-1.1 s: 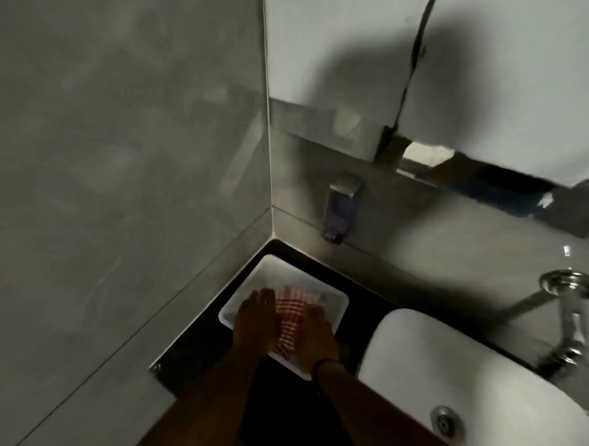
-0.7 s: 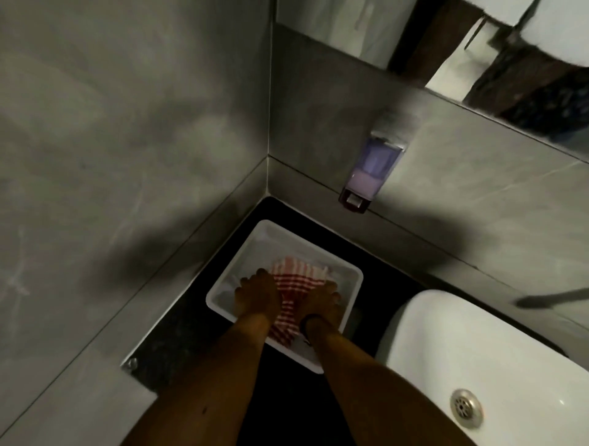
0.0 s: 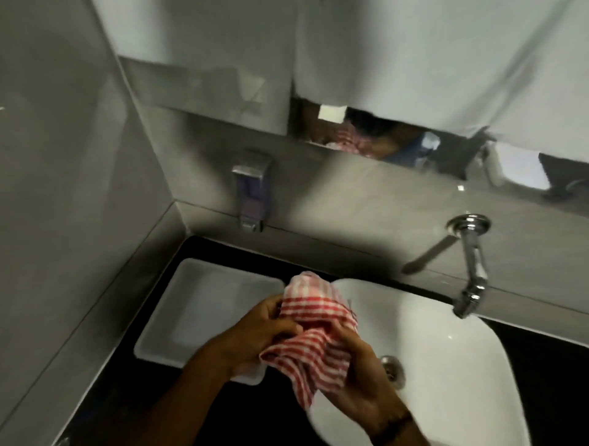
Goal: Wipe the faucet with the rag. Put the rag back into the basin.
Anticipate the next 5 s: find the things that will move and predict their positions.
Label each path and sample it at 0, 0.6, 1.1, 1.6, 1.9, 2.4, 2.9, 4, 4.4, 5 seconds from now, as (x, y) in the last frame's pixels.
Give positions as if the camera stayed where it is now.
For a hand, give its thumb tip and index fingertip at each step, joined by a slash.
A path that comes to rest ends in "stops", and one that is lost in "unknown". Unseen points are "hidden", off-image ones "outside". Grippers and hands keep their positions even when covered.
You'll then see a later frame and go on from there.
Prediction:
red and white checkered rag: (313, 336) outside (487, 223) (489, 246) (469, 236) (464, 255) (468, 232) (457, 257) (469, 292) (275, 349)
left hand: (303, 327)/(309, 302) (362, 349)/(340, 308) (367, 339)/(349, 294) (365, 339)/(350, 295) (370, 336)/(355, 289) (364, 335)/(349, 288) (366, 336)/(351, 290) (368, 330)/(341, 313) (367, 335)/(346, 313) (254, 337)/(258, 314)
right hand: (319, 327)/(296, 328) (547, 254)/(530, 251) (448, 243)/(483, 236) (431, 275)/(438, 237) (439, 269)/(448, 252) (487, 228)/(454, 234) (456, 232)/(465, 227) (470, 243)/(474, 251) (479, 296)/(485, 282) (333, 307)/(276, 327)

